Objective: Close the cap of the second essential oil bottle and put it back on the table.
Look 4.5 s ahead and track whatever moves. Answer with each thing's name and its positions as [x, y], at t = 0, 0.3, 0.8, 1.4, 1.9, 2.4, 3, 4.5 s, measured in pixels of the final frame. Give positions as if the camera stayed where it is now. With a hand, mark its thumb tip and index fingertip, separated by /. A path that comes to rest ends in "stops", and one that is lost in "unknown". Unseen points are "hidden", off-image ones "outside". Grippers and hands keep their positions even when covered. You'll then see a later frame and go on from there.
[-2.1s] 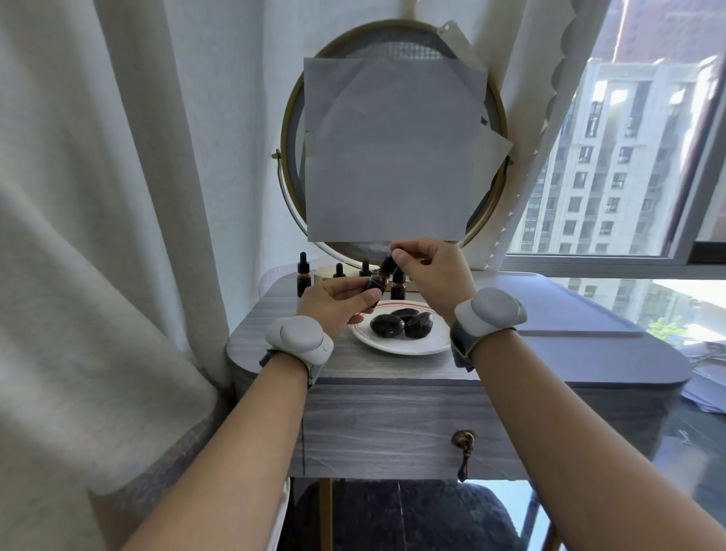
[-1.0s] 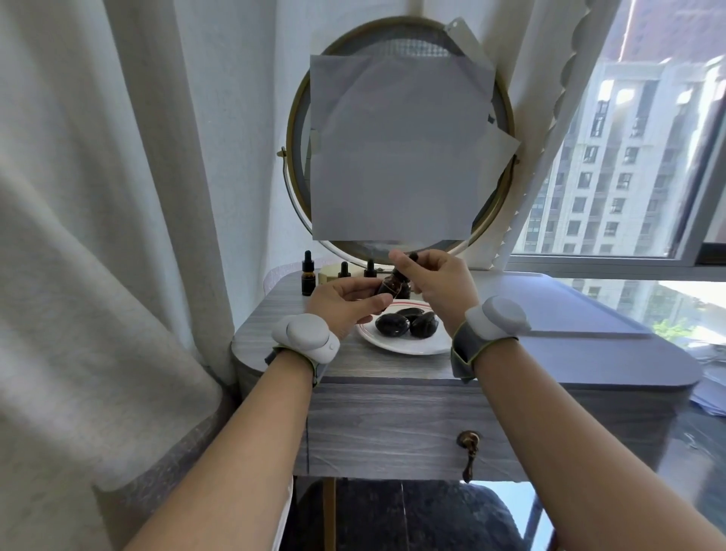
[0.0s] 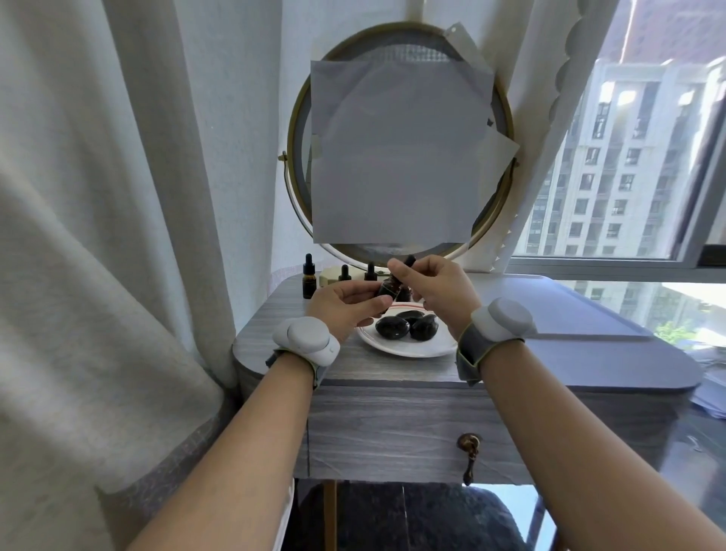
right hand: [390, 257]/[402, 272] [408, 263]/[405, 254] [395, 260]/[397, 268] [409, 264]/[402, 249] [395, 254]/[404, 271] [407, 263]/[399, 252] [402, 259]/[396, 262] [393, 259]/[398, 256]

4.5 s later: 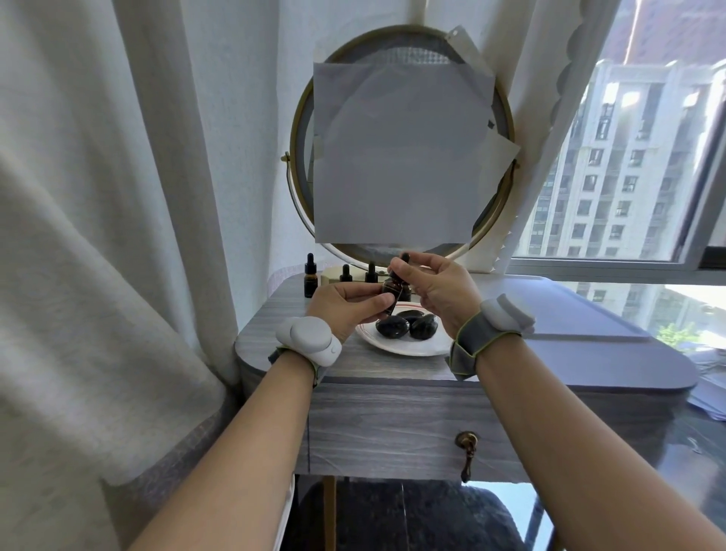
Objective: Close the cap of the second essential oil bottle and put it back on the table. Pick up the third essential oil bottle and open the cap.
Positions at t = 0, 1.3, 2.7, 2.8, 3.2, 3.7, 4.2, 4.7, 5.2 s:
small amber essential oil bottle: [391, 292] [323, 291] [327, 280] stops
black dropper cap: [400, 269] [324, 270] stops
small amber essential oil bottle: hidden [346, 302] [346, 302] [346, 302] [344, 302] [351, 277] [376, 292] [383, 297] [384, 298]
black dropper cap with glass pipette: [346, 275] [346, 275] [346, 275] [346, 275] [350, 277] [357, 249] [397, 270] [406, 283] [403, 283]
left hand: [390, 298]/[389, 285] [323, 286]/[307, 284] [328, 287]/[329, 286] [326, 293]/[332, 288] [353, 304]/[343, 289] [364, 275]/[356, 269] [392, 296]/[383, 280] [393, 307]/[385, 289] [389, 301]/[385, 289]
right hand: [393, 259]/[399, 256] [436, 234]/[435, 245] [437, 243]/[432, 251] [438, 243]/[433, 252] [438, 244]/[436, 252] [436, 249]/[435, 257] [405, 266]/[406, 268] [396, 271]/[399, 278] [396, 272]/[401, 277]

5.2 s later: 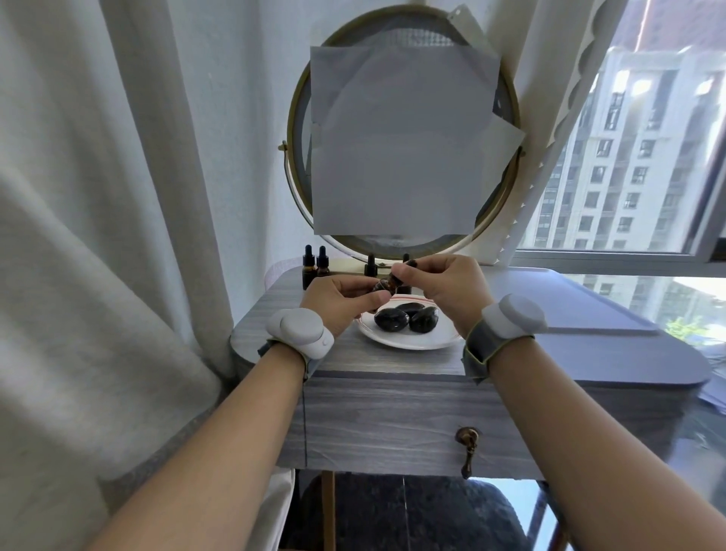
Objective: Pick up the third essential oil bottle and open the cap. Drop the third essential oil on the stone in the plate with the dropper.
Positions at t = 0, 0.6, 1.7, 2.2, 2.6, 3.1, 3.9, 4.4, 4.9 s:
black dropper cap with glass pipette: [400, 274] [399, 267] [402, 269] [410, 263] [415, 256] [406, 264] [415, 256] [434, 241] [428, 243]
right hand: [394, 263]/[400, 269] [404, 247]/[407, 251] [410, 254]/[408, 252] [421, 251]/[419, 243] [424, 238]/[423, 239] [410, 248]/[408, 243] [423, 237]/[422, 236] [444, 220]/[446, 227] [441, 219]/[443, 226]

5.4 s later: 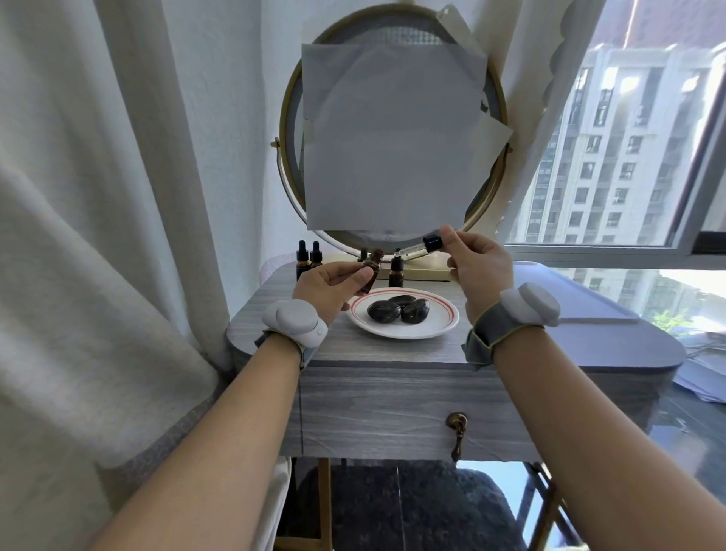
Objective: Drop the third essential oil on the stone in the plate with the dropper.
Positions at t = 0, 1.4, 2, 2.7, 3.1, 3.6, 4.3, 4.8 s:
small amber essential oil bottle: [369, 269] [350, 263] [350, 265] [352, 264] stops
black dropper cap with glass pipette: [432, 242] [398, 277] [419, 281] [396, 281] [415, 282] [405, 279] [427, 274] [438, 275]
left hand: [367, 267]/[366, 263] [350, 261]/[349, 261] [352, 260]/[351, 261] [353, 262]/[352, 261] stops
right hand: [444, 223]/[442, 234] [402, 257]/[405, 263] [421, 261]/[426, 269] [399, 262]/[403, 267] [417, 261]/[422, 270] [409, 261]/[412, 267] [433, 255]/[436, 263] [447, 250]/[450, 260]

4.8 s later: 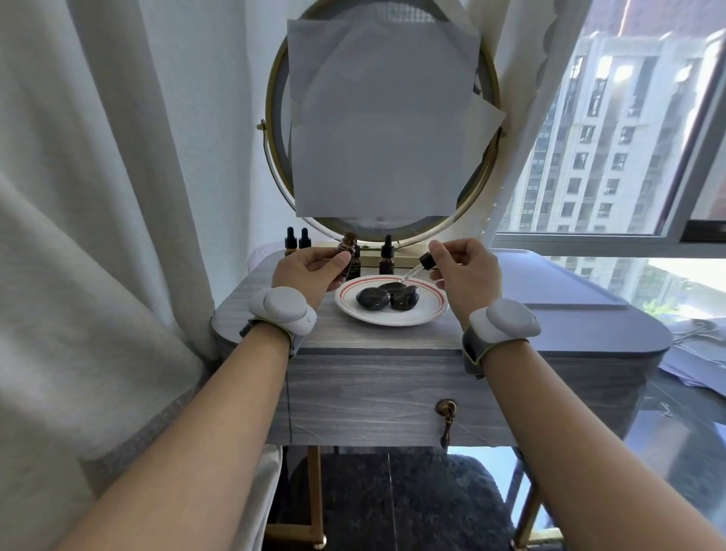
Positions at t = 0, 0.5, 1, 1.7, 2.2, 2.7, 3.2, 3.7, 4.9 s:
black dropper cap with glass pipette: [428, 261] [430, 264] [429, 267] [442, 267] [435, 265] [432, 269] [440, 266] [429, 270] [430, 269]
right hand: [436, 236]/[440, 247] [438, 240]/[440, 251] [435, 243]/[436, 254] [453, 242]/[452, 250] [445, 242]/[445, 250] [439, 245]/[440, 254] [451, 243]/[451, 251] [435, 246]/[438, 256] [436, 246]/[439, 255]

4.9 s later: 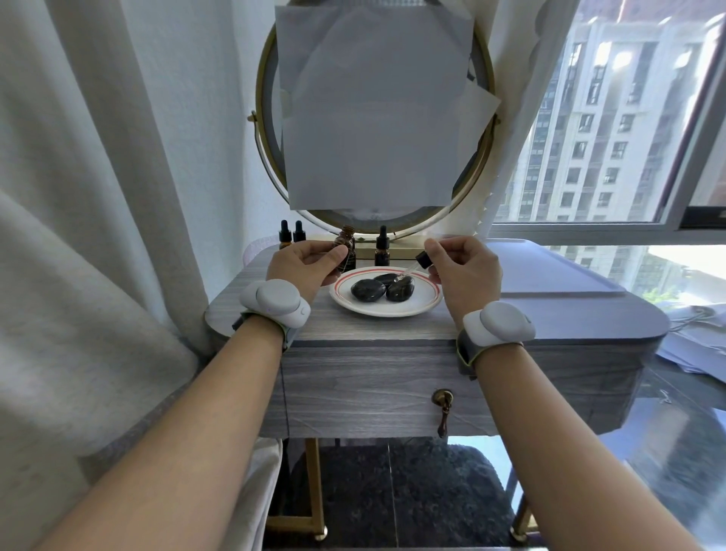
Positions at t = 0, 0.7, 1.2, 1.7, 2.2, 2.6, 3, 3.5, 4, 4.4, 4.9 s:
black dropper cap with glass pipette: [424, 259] [435, 261] [439, 243] [410, 239] [405, 249] [397, 251] [407, 251] [407, 249] [396, 253] [407, 251] [403, 249]
right hand: [430, 236]/[433, 245] [443, 238]/[443, 249] [451, 220]/[452, 231] [413, 214]/[419, 223] [404, 228]/[410, 235] [395, 232]/[401, 238] [406, 231]/[412, 238] [408, 227]/[414, 234] [393, 233]/[400, 240] [410, 231]/[414, 236] [405, 229]/[411, 236]

